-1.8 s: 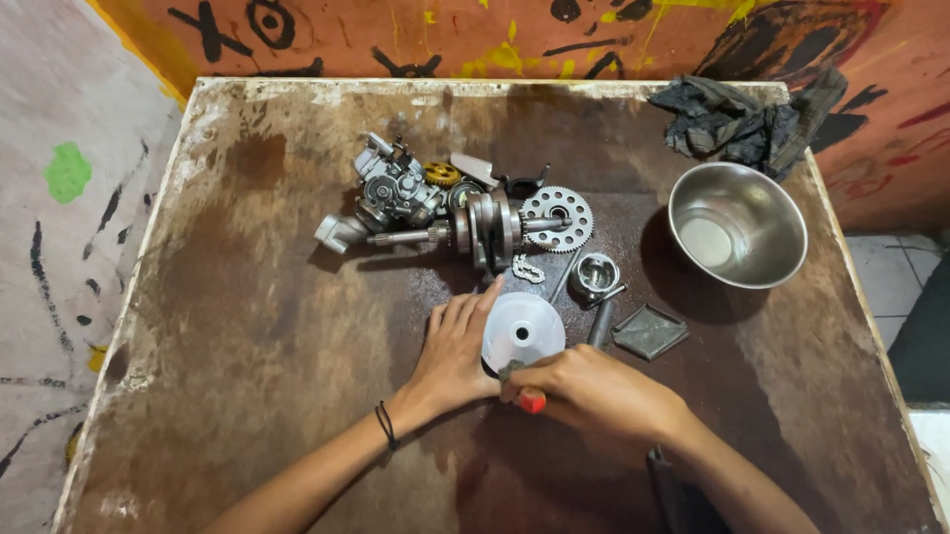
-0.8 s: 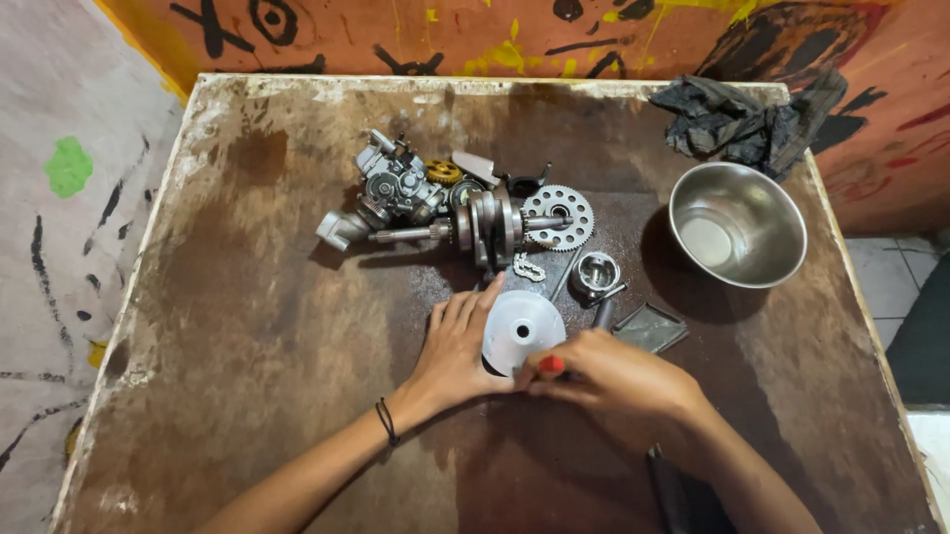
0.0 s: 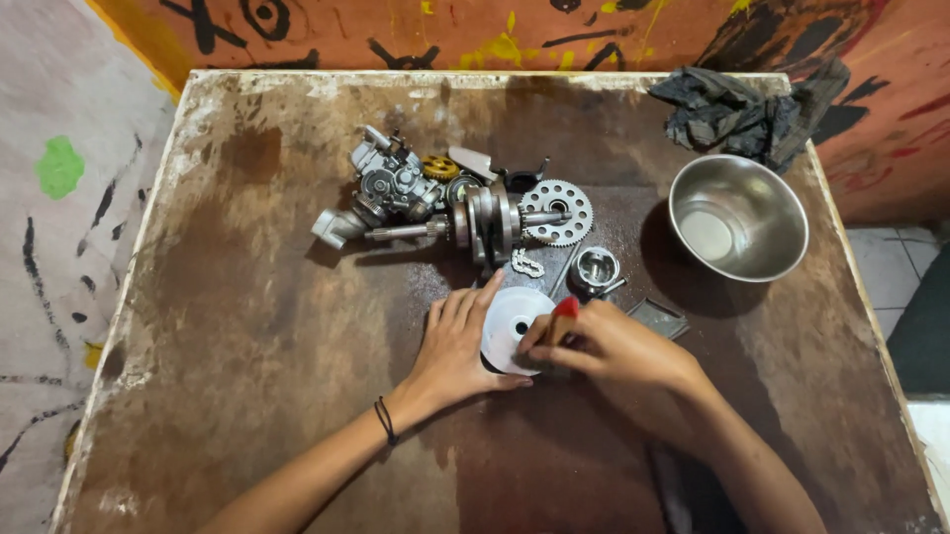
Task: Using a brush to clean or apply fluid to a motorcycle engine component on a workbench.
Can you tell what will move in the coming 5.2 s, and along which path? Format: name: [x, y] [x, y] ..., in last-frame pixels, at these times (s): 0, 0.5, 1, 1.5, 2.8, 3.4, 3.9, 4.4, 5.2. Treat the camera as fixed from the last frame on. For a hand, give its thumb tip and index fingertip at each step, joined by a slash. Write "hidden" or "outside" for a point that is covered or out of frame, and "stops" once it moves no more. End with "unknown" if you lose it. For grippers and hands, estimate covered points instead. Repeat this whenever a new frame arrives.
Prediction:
paintbrush with red-tipped yellow handle: [554, 329] [571, 290] [570, 301] [569, 294] [536, 329] [523, 338] [539, 307] [540, 316] [532, 329]
right hand: [544, 355]/[530, 343] [552, 312]/[546, 305] [550, 319]/[545, 309] [547, 323]/[538, 315] [535, 350]/[514, 323] [514, 351]/[514, 339] [529, 333]/[528, 321] [524, 334]/[525, 321] [516, 347]/[507, 330]

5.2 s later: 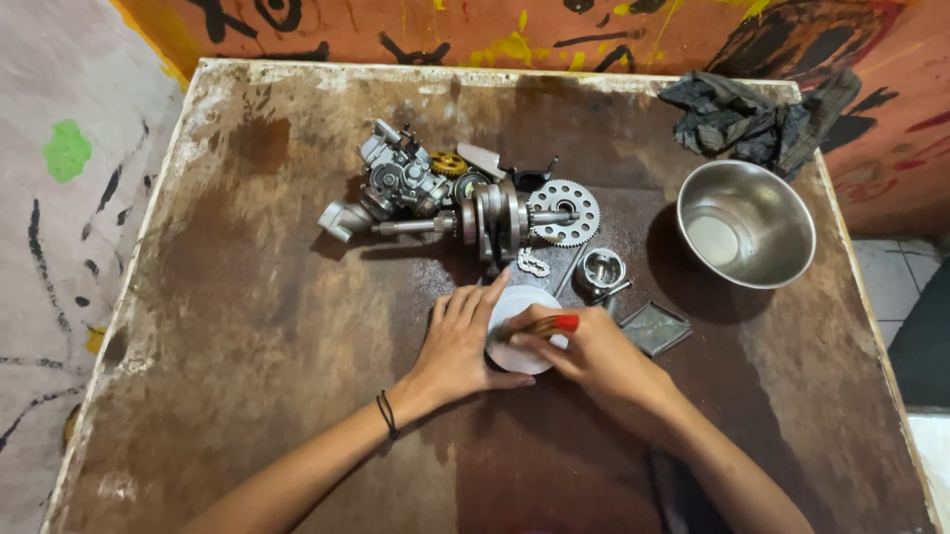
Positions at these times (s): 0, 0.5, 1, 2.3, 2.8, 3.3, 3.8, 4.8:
paintbrush with red-tipped yellow handle: [537, 328] [540, 324] [552, 301] [554, 305] [553, 303] [542, 324] [546, 330] [549, 356]
right hand: [520, 346]/[512, 329] [521, 343]/[515, 331] [534, 317]/[530, 308] [533, 327]/[533, 315] [536, 323]/[538, 310] [528, 341]/[530, 328] [534, 349]/[531, 336] [539, 374]/[529, 359]

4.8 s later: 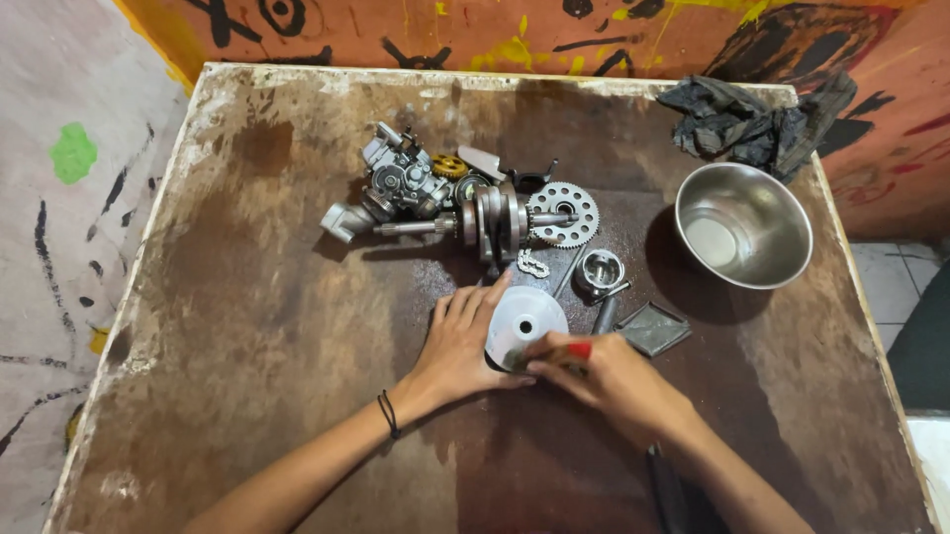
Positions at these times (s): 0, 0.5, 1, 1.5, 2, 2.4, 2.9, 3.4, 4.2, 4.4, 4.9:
paintbrush with red-tipped yellow handle: [549, 355] [533, 340] [565, 298] [556, 308] [540, 335] [543, 330] [564, 308] [565, 315] [551, 322] [562, 308] [552, 322]
right hand: [538, 373]/[529, 357] [523, 359]/[516, 344] [545, 319]/[540, 309] [541, 325]/[534, 310] [529, 347]/[520, 328] [533, 345]/[527, 330] [545, 331]/[546, 319] [544, 338]/[545, 329] [537, 336]/[533, 323] [542, 326]/[537, 313] [537, 336]/[532, 320]

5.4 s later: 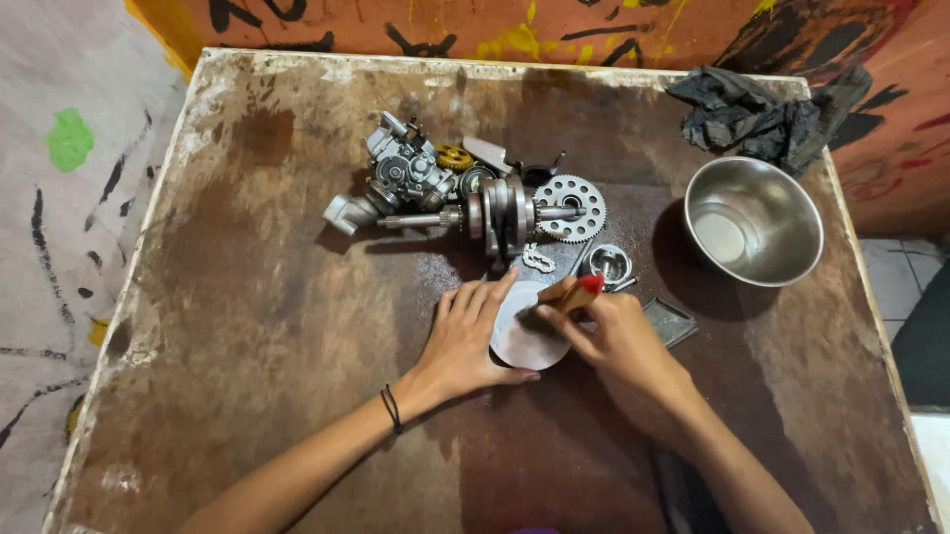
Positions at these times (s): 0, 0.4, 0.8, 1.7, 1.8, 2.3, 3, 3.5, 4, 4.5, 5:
paintbrush with red-tipped yellow handle: [566, 301] [560, 307] [547, 324] [553, 322] [553, 328] [563, 309] [554, 320] [557, 336] [564, 317] [570, 308] [569, 331]
right hand: [544, 320]/[540, 308] [541, 320]/[537, 305] [535, 338]/[529, 326] [538, 335]/[535, 321] [536, 344]/[530, 329] [548, 326]/[546, 318] [545, 339]/[543, 326] [542, 354]/[535, 341] [548, 340]/[544, 326] [555, 331]/[549, 318] [558, 351]/[544, 340]

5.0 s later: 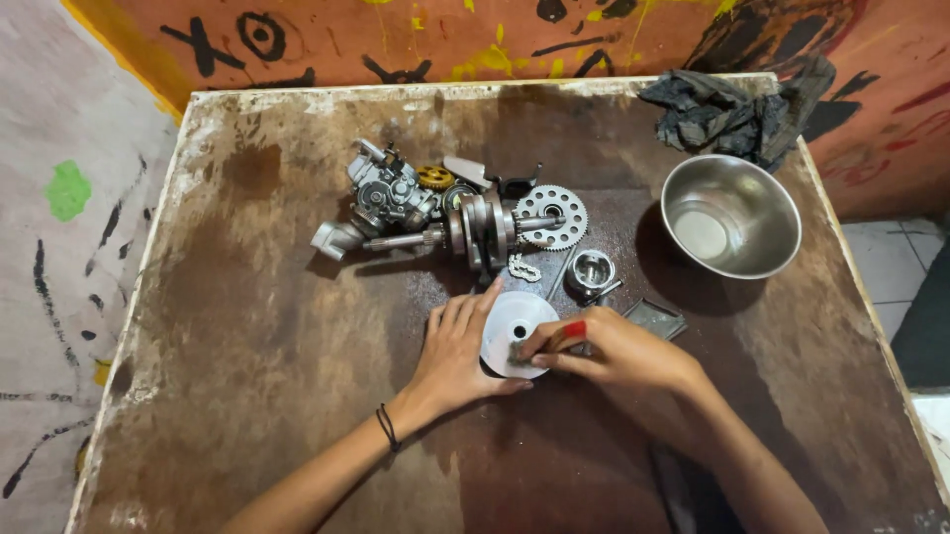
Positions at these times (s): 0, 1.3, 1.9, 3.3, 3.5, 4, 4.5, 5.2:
paintbrush with red-tipped yellow handle: [549, 341] [561, 331] [533, 340] [565, 314] [555, 349] [545, 326] [546, 357] [551, 354]
right hand: [539, 361]/[525, 351] [552, 353]/[542, 347] [522, 340]/[506, 316] [546, 323]/[529, 302] [541, 363]/[518, 351] [534, 347]/[512, 337] [529, 375]/[509, 370] [535, 371]/[514, 365]

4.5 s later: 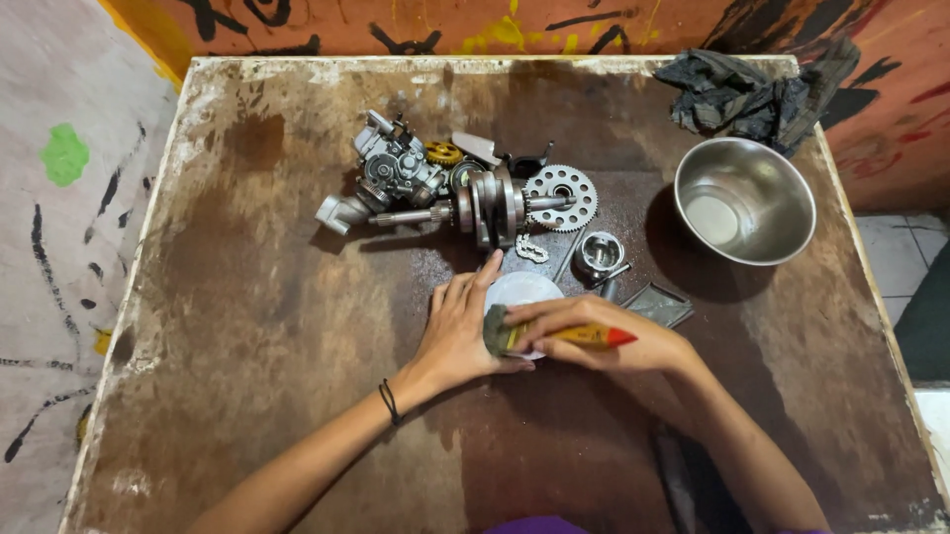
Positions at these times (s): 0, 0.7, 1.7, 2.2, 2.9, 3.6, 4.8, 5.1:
paintbrush with red-tipped yellow handle: [558, 335] [564, 332] [561, 338] [566, 309] [577, 326] [570, 332] [532, 347] [539, 341]
right hand: [540, 352]/[520, 346] [547, 348]/[526, 342] [542, 351]/[533, 348] [548, 324]/[533, 314] [544, 343]/[539, 328] [548, 343]/[525, 319] [515, 362]/[513, 344] [523, 355]/[515, 334]

